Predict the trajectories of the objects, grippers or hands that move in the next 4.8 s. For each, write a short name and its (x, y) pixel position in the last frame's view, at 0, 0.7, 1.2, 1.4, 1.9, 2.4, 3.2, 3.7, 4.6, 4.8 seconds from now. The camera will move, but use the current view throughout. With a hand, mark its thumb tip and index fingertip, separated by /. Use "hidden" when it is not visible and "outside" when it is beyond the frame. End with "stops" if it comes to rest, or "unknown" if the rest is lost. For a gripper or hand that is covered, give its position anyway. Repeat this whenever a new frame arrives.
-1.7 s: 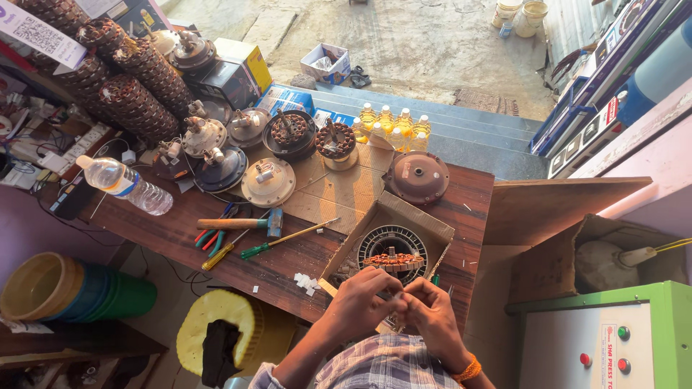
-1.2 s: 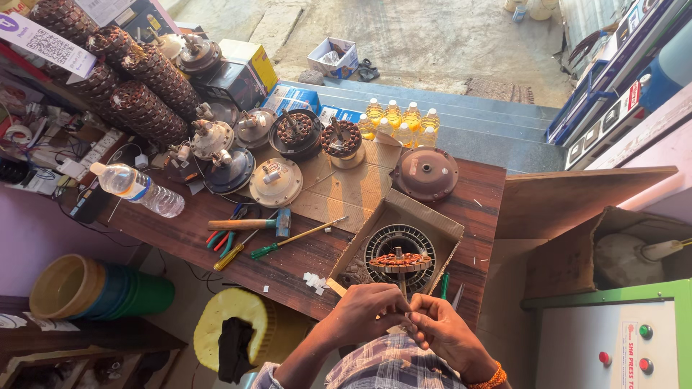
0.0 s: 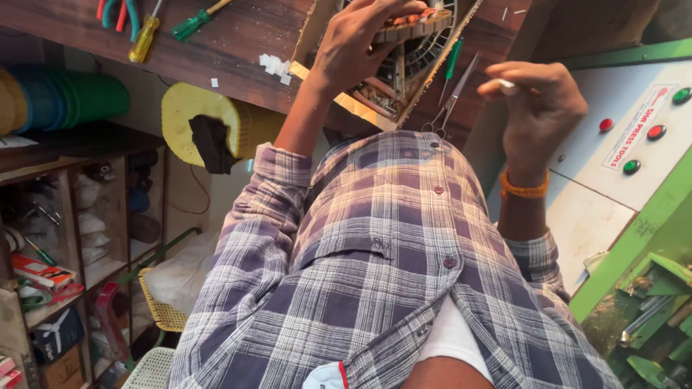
copper-wound fan stator with shaft: (409, 26) outside outside outside outside outside outside outside outside outside
small white insulation paper piece: (506, 84) (428, 17) (424, 31) (420, 35) (412, 28) outside outside stops
left hand: (400, 39)/(409, 1) (414, 1)/outside (407, 15)/outside (402, 11)/outside (394, 11)/outside (407, 4)/outside outside outside outside outside
right hand: (504, 72)/(512, 74) (430, 14)/(436, 8) (428, 27)/(434, 19) (425, 33)/(432, 27) (414, 22)/(427, 19) outside outside outside stops

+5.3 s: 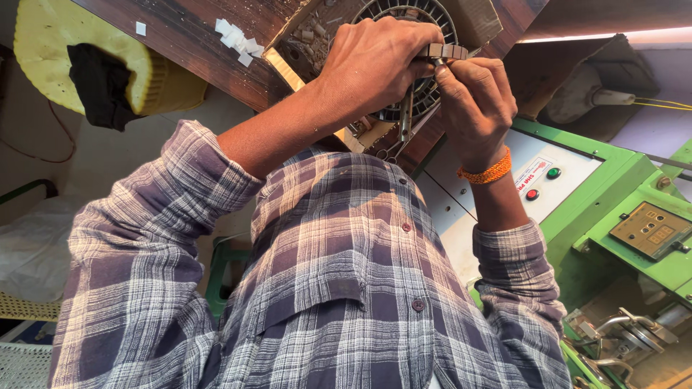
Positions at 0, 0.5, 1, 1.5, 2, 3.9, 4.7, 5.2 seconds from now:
copper-wound fan stator with shaft: (432, 52) (434, 49) (436, 55) (436, 57) (437, 54) hidden (385, 95) (374, 123)
short green-handled screwdriver: (410, 107) (410, 107) (410, 107) (410, 107) (410, 107) (410, 107) (410, 107) (444, 156)
left hand: (433, 71)/(429, 51) (427, 68)/(423, 45) (426, 75)/(422, 50) (424, 75)/(418, 52) (426, 73)/(415, 52) unknown
right hand: (441, 76)/(439, 64) (433, 65)/(434, 62) (441, 84)/(442, 71) (440, 84)/(440, 75) (441, 86)/(434, 70) (434, 132)/(437, 122) (413, 127)/(420, 115) (439, 160)/(444, 149)

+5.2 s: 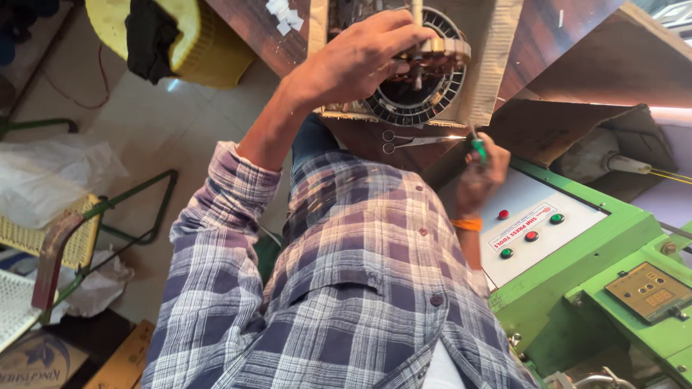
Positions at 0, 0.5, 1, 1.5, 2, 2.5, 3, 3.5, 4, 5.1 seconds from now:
copper-wound fan stator with shaft: (424, 54) (419, 79) (420, 78) (421, 84) (424, 87) (428, 87) (427, 86) (424, 86) (426, 79) (419, 86)
short green-handled screwdriver: (478, 147) (524, 171) (572, 130) (502, 82) (497, 66) (498, 98) (519, 78) (488, 65) (519, 107) (500, 75)
left hand: (403, 72)/(431, 35) (418, 99)/(425, 52) (416, 91)/(421, 65) (424, 108)/(438, 66) (426, 111)/(441, 65) (431, 106)/(439, 69) (431, 101)/(438, 69) (434, 99)/(437, 69) (425, 98)/(430, 66) (416, 108)/(428, 67)
right hand: (473, 147)/(481, 136) (553, 181)/(545, 173) (570, 134)/(621, 127) (490, 82)/(596, 42) (480, 77)/(547, 12) (484, 99)/(539, 67) (501, 77)/(610, 32) (474, 70)/(535, 18) (495, 104)/(588, 71) (483, 74)/(537, 35)

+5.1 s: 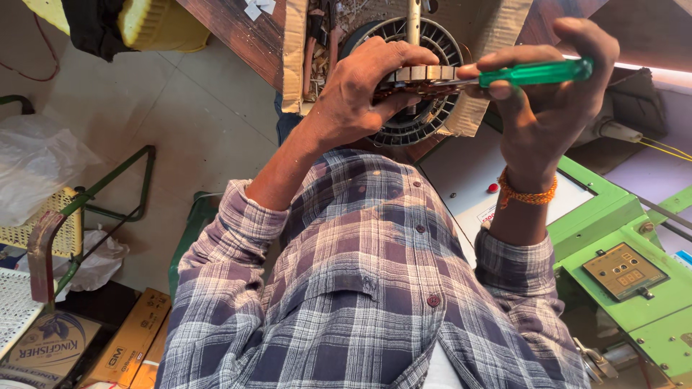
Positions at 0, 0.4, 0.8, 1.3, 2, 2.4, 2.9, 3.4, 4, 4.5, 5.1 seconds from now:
copper-wound fan stator with shaft: (419, 79) (422, 75) (417, 95) (383, 96) (384, 98) (388, 99) (393, 93) (399, 92) (400, 101) (402, 98) (405, 97)
short green-handled screwdriver: (510, 77) (475, 107) (609, 65) (515, 98) (424, 143) (449, 119) (411, 152) (461, 139) (462, 130) (456, 146) (427, 170)
left hand: (415, 101)/(430, 60) (424, 90)/(437, 60) (411, 103)/(426, 82) (371, 109)/(376, 86) (372, 112)/(378, 87) (375, 111)/(384, 87) (381, 108)/(391, 80) (390, 106)/(396, 79) (388, 114)/(403, 87) (392, 114)/(407, 81) (397, 112)/(410, 80)
right hand: (492, 76)/(557, 33) (446, 89)/(479, 80) (589, 70)/(595, 61) (522, 96)/(534, 89) (401, 139)/(448, 135) (437, 106)/(468, 116) (388, 147)/(415, 146) (432, 137)/(452, 121) (428, 128)/(448, 111) (428, 141)/(447, 126) (398, 152)/(416, 145)

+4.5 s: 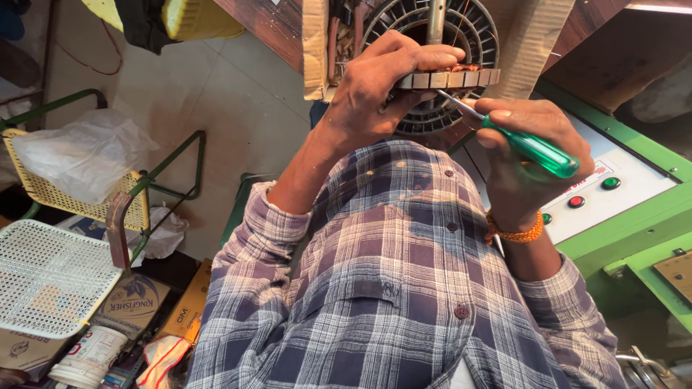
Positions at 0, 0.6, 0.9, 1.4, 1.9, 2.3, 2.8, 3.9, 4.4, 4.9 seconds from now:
copper-wound fan stator with shaft: (446, 78) (449, 77) (455, 69) (457, 59) (454, 79) (449, 80) (445, 96) hidden hidden (459, 61)
short green-handled screwdriver: (508, 135) (471, 162) (508, 135) (495, 125) (650, 36) hidden hidden hidden hidden hidden
left hand: (433, 96)/(451, 58) (439, 94)/(455, 57) (448, 83)/(465, 46) (452, 74)/(465, 40) (454, 89)/(466, 58) (440, 86)/(456, 64) (442, 91)/(453, 76) unknown
right hand: (473, 130)/(498, 111) (438, 142)/(460, 135) (469, 117)/(493, 103) (461, 94)/(483, 86) (629, 19)/(628, 25) (559, 40)/(574, 20) (449, 115)/(462, 67) unknown

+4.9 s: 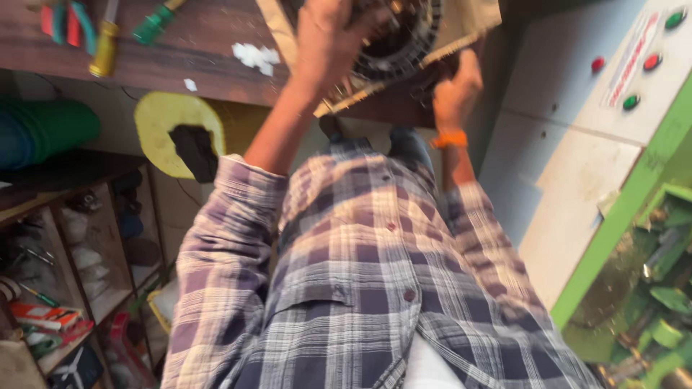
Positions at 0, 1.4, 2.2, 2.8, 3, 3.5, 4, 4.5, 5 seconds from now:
copper-wound fan stator with shaft: (387, 16) outside outside outside outside outside outside outside outside
left hand: (383, 10)/outside outside outside outside outside outside outside outside outside
right hand: (451, 47)/(458, 32) outside outside outside outside outside outside outside outside

